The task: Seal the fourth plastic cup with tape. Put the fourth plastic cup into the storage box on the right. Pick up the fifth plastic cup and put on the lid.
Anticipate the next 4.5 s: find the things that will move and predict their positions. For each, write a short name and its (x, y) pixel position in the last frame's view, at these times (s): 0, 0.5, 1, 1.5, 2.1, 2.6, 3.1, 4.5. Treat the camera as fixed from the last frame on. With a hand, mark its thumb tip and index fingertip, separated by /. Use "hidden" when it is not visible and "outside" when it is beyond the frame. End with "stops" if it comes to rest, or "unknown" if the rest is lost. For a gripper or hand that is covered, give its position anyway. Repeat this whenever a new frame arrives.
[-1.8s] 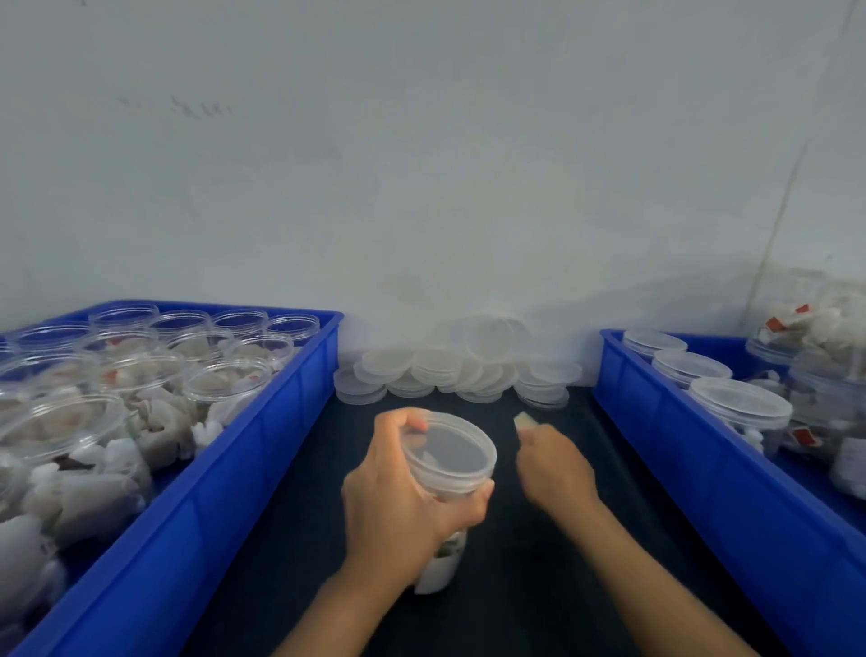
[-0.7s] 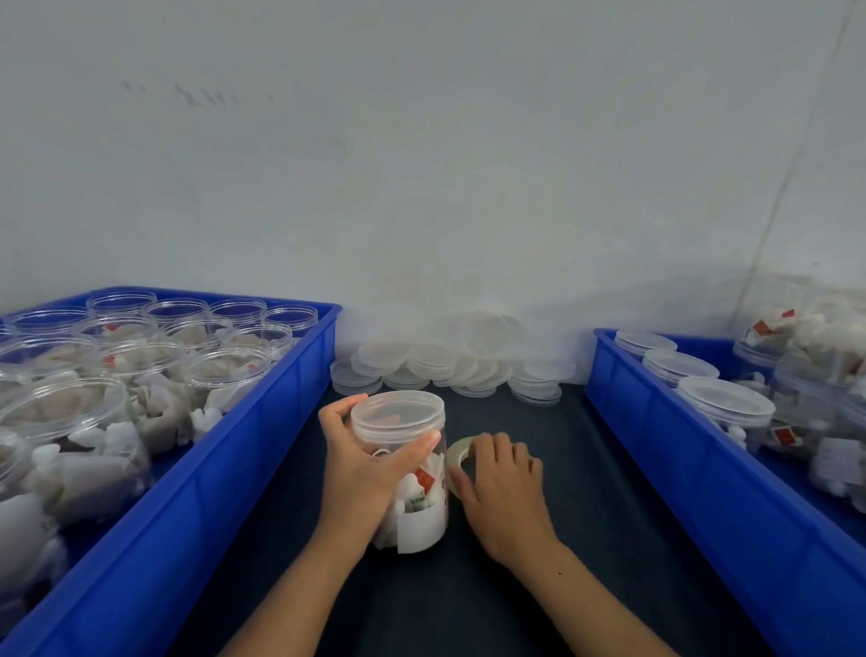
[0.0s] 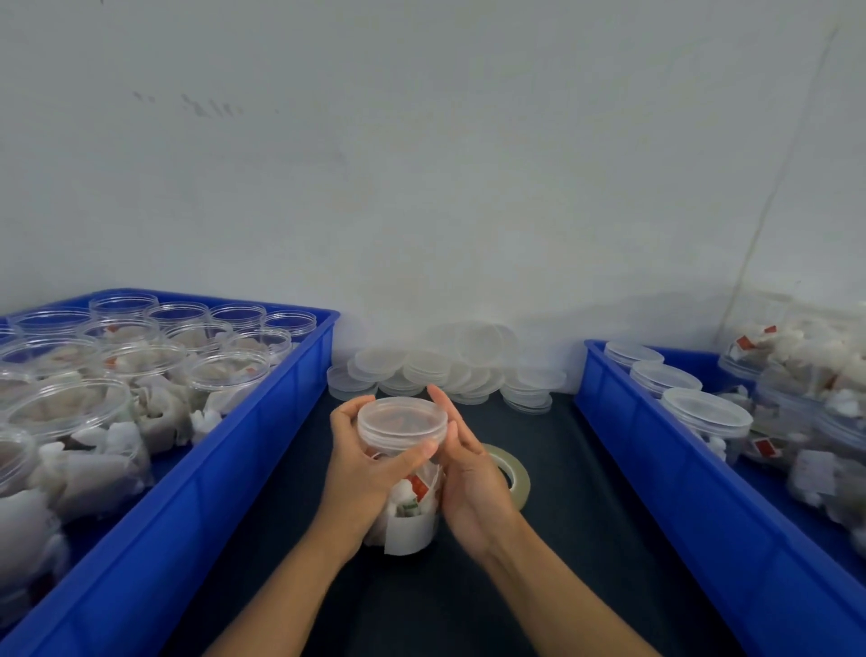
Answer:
clear lidded plastic cup with sachets and red label: (403, 474) (592, 367) (784, 437) (757, 489) (756, 489) (764, 484) stops
clear plastic cup with white sachets: (223, 394) (223, 394) (223, 394) (223, 394) (223, 394) (223, 394) (224, 408) (407, 397)
left hand: (435, 451)/(383, 396) (639, 321)/(561, 284) (845, 441)/(762, 397) (815, 512)/(712, 438) (678, 449)/(625, 404) (365, 401)/(346, 403) (195, 395)/(193, 367) (408, 359)/(399, 347)
right hand: (437, 418)/(424, 390) (611, 279)/(580, 306) (809, 385)/(786, 385) (781, 440)/(771, 464) (735, 426)/(775, 407) (434, 360)/(421, 362) (248, 390)/(236, 382) (414, 356)/(425, 351)

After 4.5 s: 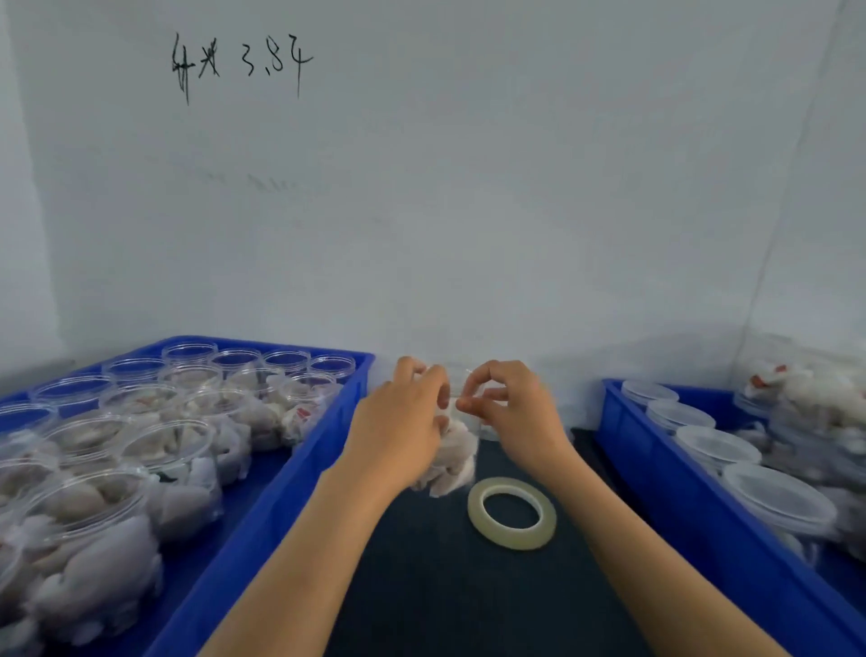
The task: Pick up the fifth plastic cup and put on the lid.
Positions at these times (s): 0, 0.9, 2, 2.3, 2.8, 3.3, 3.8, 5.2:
clear plastic cup with white sachets: (447, 436) (440, 476) (446, 466) (457, 460) (462, 487) (477, 499) (461, 496) (448, 487)
translucent round plastic lid: (558, 416) (558, 416) (572, 405) (542, 421) (539, 481) (520, 474) (514, 478) (501, 466)
left hand: (449, 404)/(442, 394) (472, 512)/(420, 439) (475, 504)/(430, 427) (484, 502)/(438, 421) (484, 540)/(446, 472) (496, 559)/(472, 466) (482, 557)/(435, 462) (453, 474)/(437, 456)
right hand: (453, 401)/(464, 398) (451, 462)/(458, 453) (591, 411)/(589, 403) (564, 430)/(567, 415) (545, 493)/(541, 498) (517, 458)/(504, 442) (502, 466)/(492, 438) (488, 435)/(476, 425)

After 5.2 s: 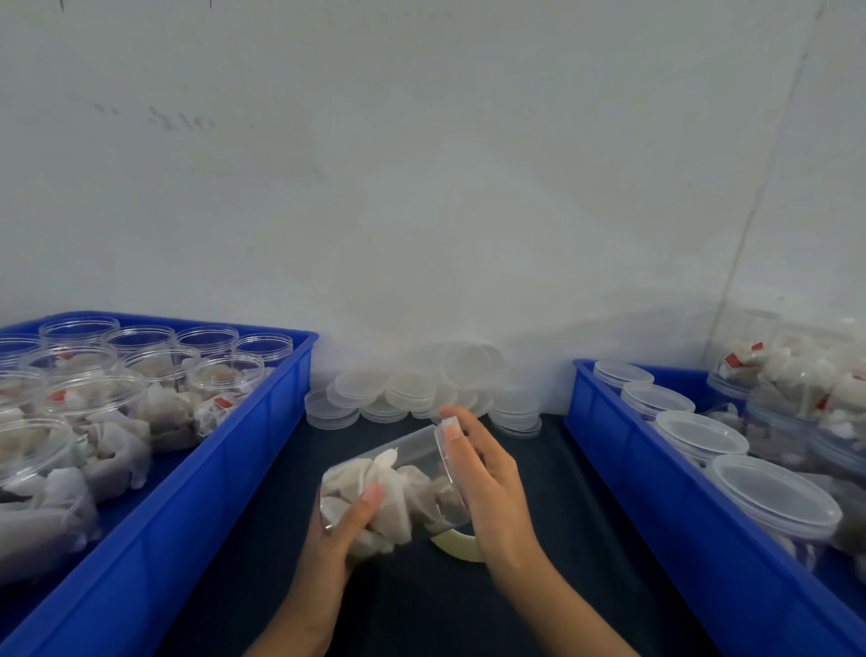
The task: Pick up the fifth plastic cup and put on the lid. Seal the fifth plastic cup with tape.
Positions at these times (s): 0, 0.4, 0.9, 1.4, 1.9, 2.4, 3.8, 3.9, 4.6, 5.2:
roll of clear tape: (463, 534) (463, 534) (463, 534) (463, 534) (463, 534) (463, 534) (463, 534) (463, 534) (473, 516) (455, 532)
clear plastic cup with white sachets: (392, 493) (409, 520) (387, 494) (402, 509) (398, 499) (391, 498) (404, 504) (395, 500) (360, 490) (363, 487)
translucent round plastic lid: (456, 467) (459, 487) (441, 466) (455, 472) (465, 475) (459, 487) (427, 479) (412, 465) (361, 442) (361, 442)
left hand: (394, 481)/(380, 455) (381, 472)/(436, 522) (359, 474)/(410, 491) (371, 476)/(422, 506) (409, 506)/(395, 462) (393, 507)/(371, 457) (436, 571)/(396, 452) (425, 560)/(377, 455) (391, 490)/(341, 439) (434, 532)/(433, 472)
right hand: (440, 430)/(426, 417) (437, 478)/(417, 412) (420, 464)/(400, 407) (420, 474)/(408, 414) (447, 431)/(428, 426) (443, 435)/(419, 439) (396, 493)/(403, 422) (423, 463)/(419, 414) (439, 517)/(455, 522) (463, 543)/(458, 561)

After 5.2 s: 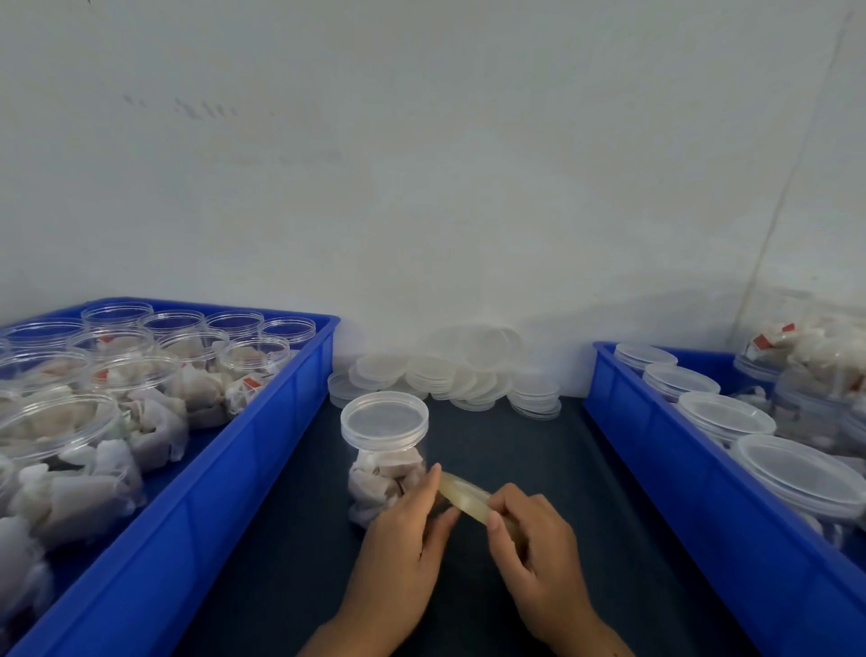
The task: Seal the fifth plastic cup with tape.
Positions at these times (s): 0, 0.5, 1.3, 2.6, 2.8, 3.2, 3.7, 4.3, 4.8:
roll of clear tape: (476, 504) (476, 505) (478, 502) (504, 501) (507, 506) (507, 511) (530, 504) (530, 501) (514, 471)
left hand: (456, 505)/(454, 448) (456, 533)/(452, 494) (444, 511)/(446, 506) (442, 502)/(450, 507) (458, 508)/(467, 488) (456, 523)/(460, 513) (443, 517)/(445, 486) (448, 485)/(412, 456) (431, 482)/(364, 413)
right hand: (484, 514)/(480, 533) (465, 527)/(469, 530) (461, 537)/(460, 536) (465, 512)/(439, 471) (466, 523)/(446, 528) (460, 518)/(445, 524) (479, 512)/(472, 531) (466, 502)/(482, 542) (477, 486)/(488, 528)

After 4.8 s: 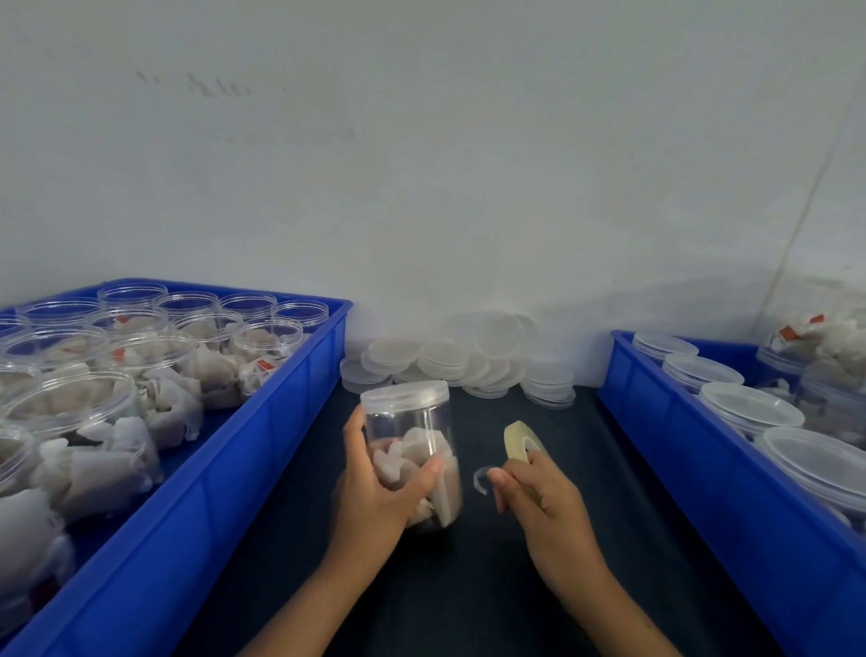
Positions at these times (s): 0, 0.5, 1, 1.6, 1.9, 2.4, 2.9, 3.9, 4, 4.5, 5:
roll of clear tape: (530, 458) (537, 423) (529, 436) (530, 438) (529, 438) (533, 440) (522, 434) (542, 439) (543, 441) (534, 468) (518, 447)
clear plastic cup with white sachets: (413, 456) (458, 484) (456, 485) (455, 486) (457, 485) (459, 487) (444, 486) (442, 504) (439, 502) (435, 482) (431, 514)
translucent round plastic lid: (405, 396) (471, 419) (464, 418) (464, 420) (462, 421) (464, 422) (447, 428) (454, 435) (450, 434) (432, 433) (439, 437)
left hand: (447, 466)/(378, 396) (503, 504)/(435, 389) (479, 451)/(437, 390) (454, 443)/(438, 396) (455, 441)/(437, 399) (469, 447)/(440, 400) (491, 471)/(421, 408) (476, 480)/(417, 393) (468, 475)/(417, 400) (487, 463)/(413, 389) (469, 462)/(440, 423)
right hand: (494, 472)/(503, 514) (498, 433)/(500, 483) (482, 437)/(496, 489) (484, 440)/(495, 486) (489, 434)/(512, 491) (502, 436)/(514, 482) (501, 441)/(492, 478) (503, 443)/(477, 394) (497, 445)/(470, 395) (469, 462)/(452, 400) (496, 451)/(485, 396)

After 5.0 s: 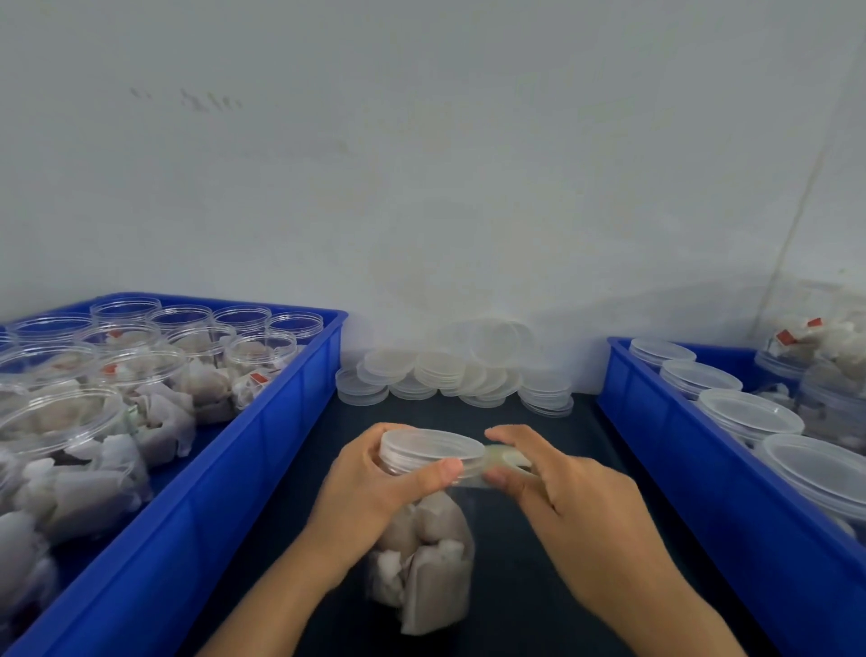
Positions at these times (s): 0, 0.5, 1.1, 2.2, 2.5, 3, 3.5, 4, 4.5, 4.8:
roll of clear tape: (511, 461) (503, 463) (507, 473) (517, 479) (513, 485) (511, 477) (509, 473) (509, 481) (494, 478) (512, 476)
clear plastic cup with white sachets: (425, 531) (430, 528) (426, 522) (430, 528) (440, 519) (421, 521) (427, 530) (436, 521) (408, 521) (414, 532)
left hand: (461, 477)/(433, 435) (448, 446)/(418, 435) (476, 476)/(410, 436) (458, 455)/(443, 451) (454, 458)/(428, 445) (477, 473)/(415, 432) (473, 482)/(438, 444) (447, 452)/(422, 416) (451, 462)/(413, 432) (459, 472)/(434, 440)
right hand: (489, 465)/(478, 408) (485, 457)/(469, 411) (493, 452)/(502, 473) (490, 459)/(476, 427) (485, 458)/(478, 413) (491, 460)/(491, 409) (494, 463)/(476, 414) (482, 468)/(469, 420) (489, 463)/(494, 430) (496, 461)/(484, 417)

